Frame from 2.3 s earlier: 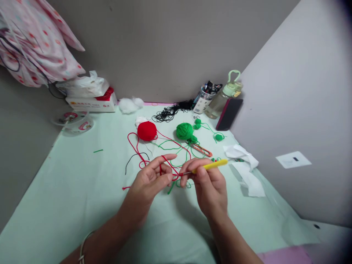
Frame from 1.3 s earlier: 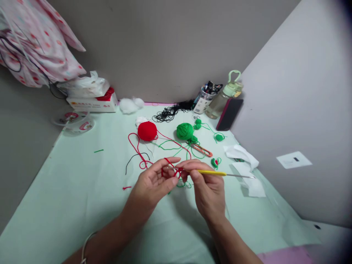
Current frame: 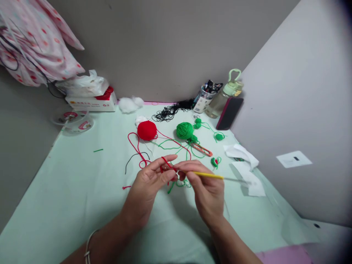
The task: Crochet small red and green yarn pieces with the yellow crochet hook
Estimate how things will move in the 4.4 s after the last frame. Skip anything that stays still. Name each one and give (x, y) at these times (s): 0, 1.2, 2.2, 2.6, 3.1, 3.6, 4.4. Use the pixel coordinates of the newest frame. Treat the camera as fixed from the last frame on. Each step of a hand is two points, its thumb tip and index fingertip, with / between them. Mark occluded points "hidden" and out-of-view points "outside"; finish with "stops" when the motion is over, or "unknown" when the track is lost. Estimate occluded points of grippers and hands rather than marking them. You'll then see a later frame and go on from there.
yellow crochet hook: (209, 175) (214, 167) (187, 205) (216, 170) (194, 201) (202, 183) (194, 205)
small red crochet piece: (177, 173) (174, 174) (173, 174) (172, 169) (174, 180) (177, 176) (176, 171)
right hand: (185, 173)/(176, 169) (196, 168)/(186, 168) (177, 181)/(169, 174) (199, 166)/(192, 165) (179, 178)/(170, 171) (184, 171)/(176, 170) (183, 180)/(172, 173)

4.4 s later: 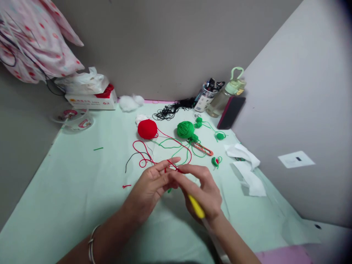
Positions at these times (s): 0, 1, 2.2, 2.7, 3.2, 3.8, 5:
yellow crochet hook: (196, 206) (220, 170) (217, 190) (212, 171) (211, 191) (217, 171) (189, 207)
small red crochet piece: (177, 171) (179, 174) (181, 174) (180, 174) (177, 179) (172, 171) (176, 172)
right hand: (184, 180)/(173, 173) (203, 169)/(191, 170) (189, 177)/(181, 172) (194, 167)/(187, 166) (184, 175)/(176, 171) (195, 166)/(190, 165) (179, 181)/(169, 174)

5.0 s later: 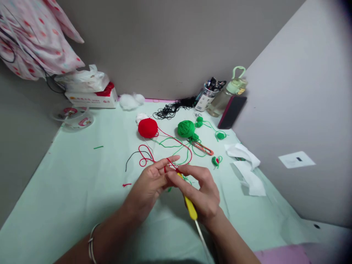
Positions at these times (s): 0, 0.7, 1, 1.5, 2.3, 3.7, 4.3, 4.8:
yellow crochet hook: (190, 206) (221, 168) (212, 173) (213, 191) (208, 183) (205, 169) (202, 169) (199, 170)
left hand: (181, 168)/(179, 156) (183, 171)/(182, 158) (186, 176)/(185, 161) (181, 168)/(179, 156) (181, 167)/(179, 155) (177, 167)/(180, 156) (177, 167)/(179, 157) (176, 176)/(184, 161)
right hand: (180, 180)/(170, 173) (201, 166)/(192, 168) (190, 167)/(181, 168) (185, 176)/(178, 169) (183, 174)/(175, 169) (182, 167)/(185, 165) (179, 168)/(182, 168) (180, 175)/(185, 174)

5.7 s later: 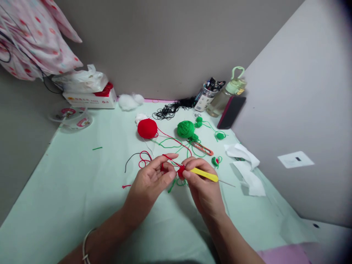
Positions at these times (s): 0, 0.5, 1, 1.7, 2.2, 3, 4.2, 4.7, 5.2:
yellow crochet hook: (203, 174) (201, 173) (202, 173) (205, 179) (205, 179) (206, 178) (207, 172) (210, 168) (196, 218)
small red crochet piece: (181, 172) (180, 175) (181, 175) (180, 173) (179, 171) (181, 173) (180, 177) (176, 176) (181, 175)
left hand: (176, 170)/(177, 157) (169, 168)/(172, 155) (173, 165)/(172, 155) (183, 174)/(177, 158) (178, 170)/(177, 157) (180, 171)/(177, 154) (179, 177)/(173, 154) (177, 171)/(177, 156) (180, 170)/(178, 157)
right hand: (181, 172)/(187, 171) (180, 173)/(186, 174) (183, 172)/(189, 173) (180, 173)/(186, 174) (182, 172)/(184, 169) (187, 173)/(183, 171) (187, 173)/(178, 172) (193, 169)/(187, 169) (179, 184)/(172, 178)

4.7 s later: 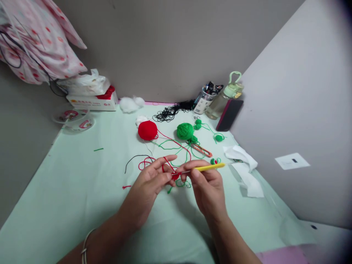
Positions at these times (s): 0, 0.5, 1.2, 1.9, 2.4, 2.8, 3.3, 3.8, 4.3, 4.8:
yellow crochet hook: (208, 167) (194, 216) (205, 172) (224, 190) hidden hidden outside outside outside outside
small red crochet piece: (175, 176) (180, 175) (173, 169) (182, 189) outside outside outside outside outside outside
left hand: (176, 171)/(177, 157) (179, 170)/(177, 157) (172, 165)/(171, 156) (182, 180)/(184, 167) unknown
right hand: (191, 169)/(185, 168) (178, 183)/(171, 177) (189, 169)/(183, 166) (198, 182)/(184, 184) unknown

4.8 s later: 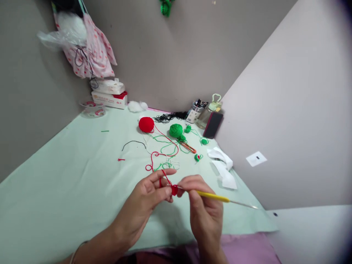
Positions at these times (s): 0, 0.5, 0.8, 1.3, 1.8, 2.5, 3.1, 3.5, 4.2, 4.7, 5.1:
yellow crochet hook: (213, 197) (213, 200) (198, 213) (197, 205) (207, 209) (198, 211) (186, 224) (207, 190) (184, 225) (202, 191) (211, 193)
small red crochet piece: (174, 190) (169, 186) (172, 191) (172, 193) (168, 192) (171, 192) (171, 187) (169, 192) (168, 190) (172, 189) (168, 186)
left hand: (175, 185)/(176, 171) (170, 179)/(172, 171) (174, 182)/(171, 165) (174, 185)/(170, 165) (171, 183)/(170, 167) (174, 184)/(173, 171) (175, 184)/(172, 168) (172, 183)/(171, 167) (171, 182)/(171, 169) (175, 184)/(174, 172) (170, 179)/(171, 173)
right hand: (190, 188)/(181, 190) (188, 188)/(180, 185) (178, 190)/(169, 186) (180, 190)/(171, 187) (181, 195)/(171, 191) (176, 191)/(169, 187) (174, 193)/(168, 187) (189, 186)/(180, 187) (174, 198)/(166, 191) (180, 185)/(172, 185) (192, 186)/(184, 185)

